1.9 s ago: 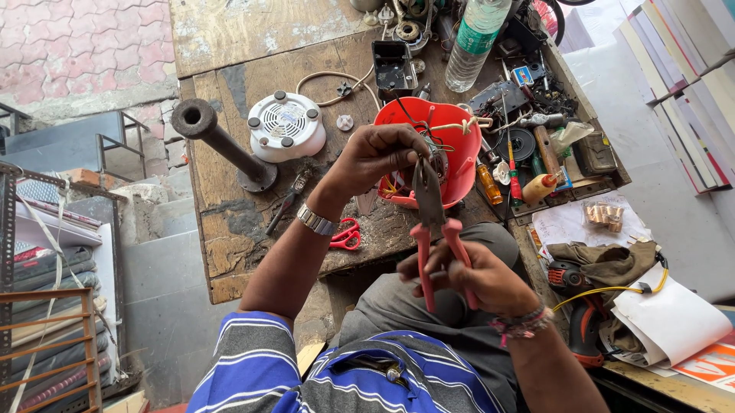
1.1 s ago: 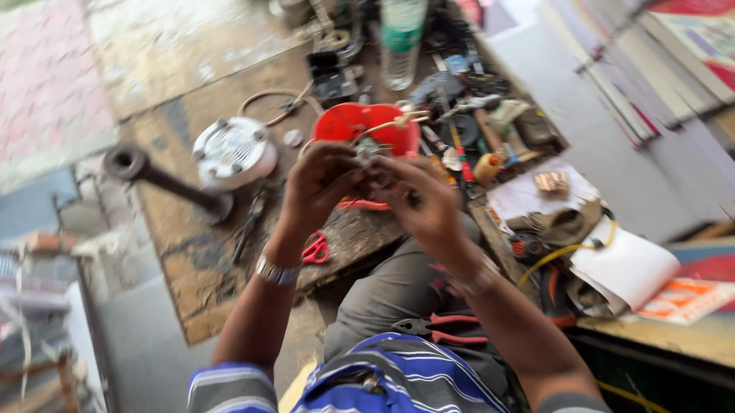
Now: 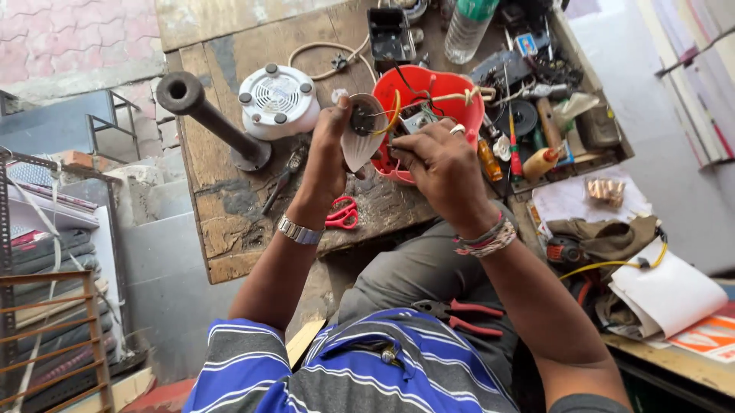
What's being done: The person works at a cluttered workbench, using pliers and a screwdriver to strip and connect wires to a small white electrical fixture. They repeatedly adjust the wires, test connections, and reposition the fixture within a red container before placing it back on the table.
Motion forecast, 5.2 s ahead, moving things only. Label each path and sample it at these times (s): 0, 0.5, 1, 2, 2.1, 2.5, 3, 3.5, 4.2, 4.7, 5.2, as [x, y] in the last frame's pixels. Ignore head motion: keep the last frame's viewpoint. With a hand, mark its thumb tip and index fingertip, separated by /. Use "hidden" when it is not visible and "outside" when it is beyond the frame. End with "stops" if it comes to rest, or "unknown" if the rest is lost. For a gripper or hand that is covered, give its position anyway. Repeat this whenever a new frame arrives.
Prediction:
white switch panel with red knob: [362, 128] [383, 121] [383, 122] [385, 123] [385, 124] [391, 120] [395, 115] [393, 115] [405, 116] [404, 118] [430, 108]
left hand: [340, 104]/[368, 115] [363, 96]/[384, 106] [362, 85]/[398, 101] [366, 81]/[404, 101] [368, 82]/[405, 106] [375, 75]/[413, 106] [386, 110]/[390, 81] [401, 134]/[392, 79] [412, 145]/[402, 85] [415, 154]/[403, 93] [357, 92]/[346, 64]
right hand: [396, 154]/[395, 141] [409, 133]/[410, 118] [412, 136]/[405, 120] [415, 142]/[405, 124] [415, 142]/[405, 125] [418, 136]/[413, 118] [422, 126]/[419, 117] [424, 128]/[423, 121] [426, 113]/[425, 113] [419, 119]/[417, 116] [450, 102]/[443, 99]

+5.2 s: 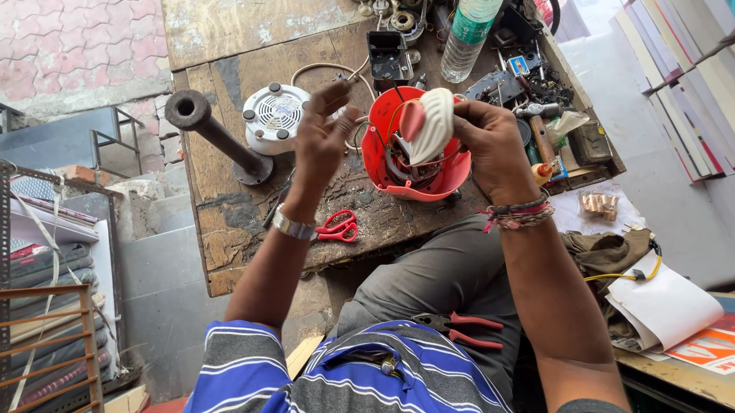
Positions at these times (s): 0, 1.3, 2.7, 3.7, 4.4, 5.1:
white switch panel with red knob: [427, 125] [397, 141] [375, 137] [382, 141] [380, 130] [385, 127]
left hand: [357, 110]/[347, 83] [392, 160]/[397, 83] [365, 129]/[382, 99] [372, 131]/[389, 96] [372, 119]/[378, 87] [386, 122]/[385, 84]
right hand: [447, 119]/[440, 116] [416, 143]/[410, 142] [450, 94]/[452, 94] [403, 130]/[396, 109] [414, 125]/[413, 109] [411, 124]/[409, 112]

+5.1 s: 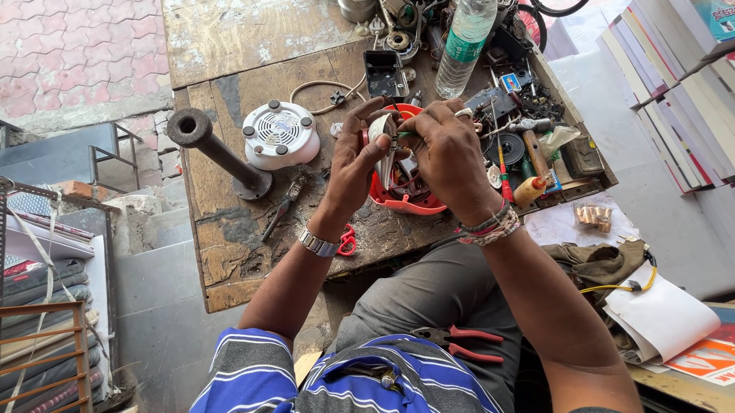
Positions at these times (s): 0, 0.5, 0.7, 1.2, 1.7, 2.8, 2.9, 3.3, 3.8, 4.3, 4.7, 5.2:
white switch panel with red knob: [382, 142] [386, 146] [381, 145] [383, 146] [384, 145] [386, 145] [390, 143] [384, 145] [388, 141] [389, 140] [392, 140] [366, 147]
left hand: [384, 138]/[382, 101] [381, 128]/[385, 107] [366, 115]/[379, 109] [371, 115]/[381, 107] [381, 120]/[379, 104] [377, 125]/[379, 108] [373, 115]/[379, 103] [374, 117]/[390, 110] [385, 122]/[395, 109] [396, 123]/[398, 104] [398, 128]/[398, 109] [383, 156]/[349, 104]
right hand: [408, 139]/[406, 127] [417, 134]/[421, 112] [435, 128]/[431, 117] [408, 146]/[400, 135] [405, 149]/[406, 139] [405, 142]/[404, 131] [406, 138]/[404, 126] [403, 141]/[408, 138] [405, 139]/[410, 136] [400, 141]/[402, 132] [409, 147]/[410, 133] [428, 168]/[429, 157]

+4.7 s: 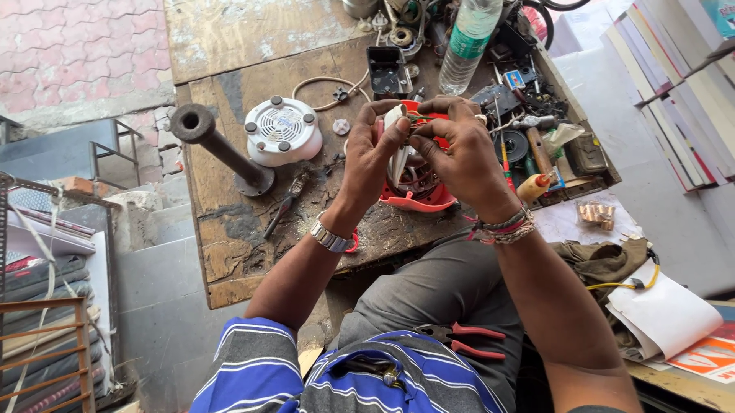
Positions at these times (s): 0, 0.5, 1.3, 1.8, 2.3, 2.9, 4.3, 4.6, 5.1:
white switch panel with red knob: [395, 137] [369, 144] [369, 182] [367, 181] [369, 189] [372, 193] [368, 178] stops
left hand: [402, 124]/[401, 106] [386, 153]/[352, 101] [395, 203]/[362, 149] [397, 203]/[359, 148] [382, 210]/[363, 169] [369, 213]/[361, 182] [370, 195]/[355, 172] stops
right hand: [412, 144]/[414, 130] [431, 165]/[432, 154] [400, 170]/[402, 163] [417, 181]/[413, 173] [413, 187]/[414, 178] stops

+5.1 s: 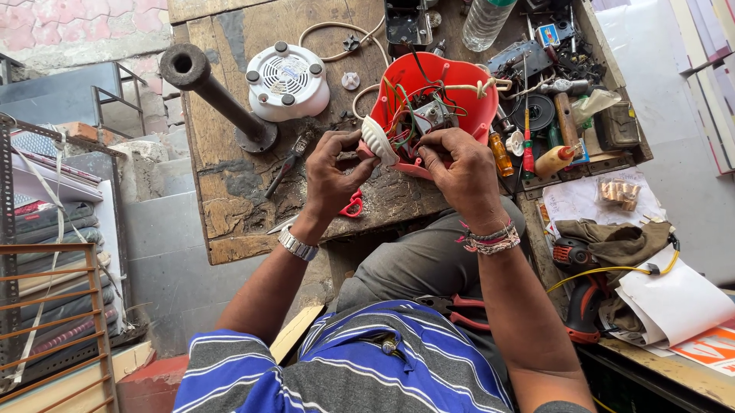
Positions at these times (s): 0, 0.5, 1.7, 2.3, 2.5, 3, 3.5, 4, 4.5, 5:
white switch panel with red knob: [377, 141] [373, 140] [367, 137] [370, 136] [369, 134] [371, 137] [373, 138] [374, 139] [368, 100] [369, 100]
left hand: [378, 162]/[364, 135] [373, 139]/[355, 111] [385, 153]/[359, 121] [395, 154]/[365, 121] [393, 151]/[361, 118] [396, 154]/[364, 119] [396, 156]/[367, 127] [396, 157]/[371, 125] [372, 111]/[372, 83] [366, 101]/[363, 81]
right hand: [421, 149]/[424, 140] [421, 151]/[424, 141] [419, 152]/[422, 143] [418, 154]/[422, 143] [418, 154]/[422, 145] [417, 154]/[421, 145] [418, 154]/[421, 143] [437, 165]/[450, 146] [415, 193]/[410, 177] [416, 193]/[412, 177]

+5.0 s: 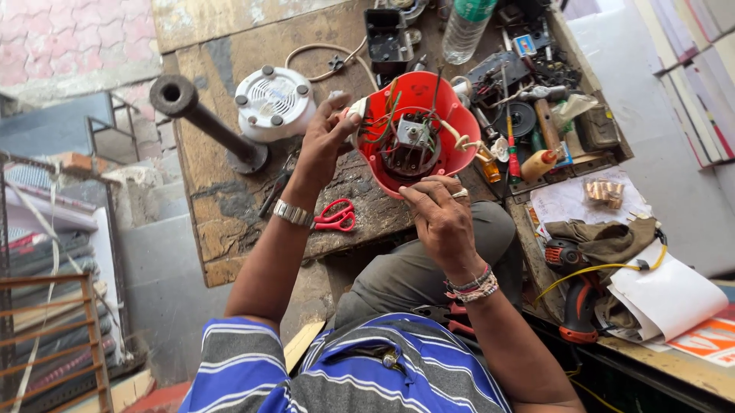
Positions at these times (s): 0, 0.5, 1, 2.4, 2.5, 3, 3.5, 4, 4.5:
white round vented base cover: [274, 102] [274, 102] [274, 102] [274, 102] [274, 102] [274, 102] [277, 103] [276, 101] [305, 74]
left hand: [354, 118]/[350, 98] [359, 152]/[332, 114] [365, 161]/[326, 114] [369, 153]/[332, 114] [369, 153]/[332, 119] [324, 142]/[326, 137] [313, 132]/[291, 107] [301, 110]/[299, 95] [315, 116]/[297, 77]
right hand: [408, 204]/[403, 188] [482, 169]/[495, 148] [491, 157]/[495, 147] [489, 162]/[495, 155] [492, 164]/[495, 155] [484, 185]/[503, 174] [470, 195]/[485, 183] [470, 194]/[479, 184] [465, 195]/[473, 184]

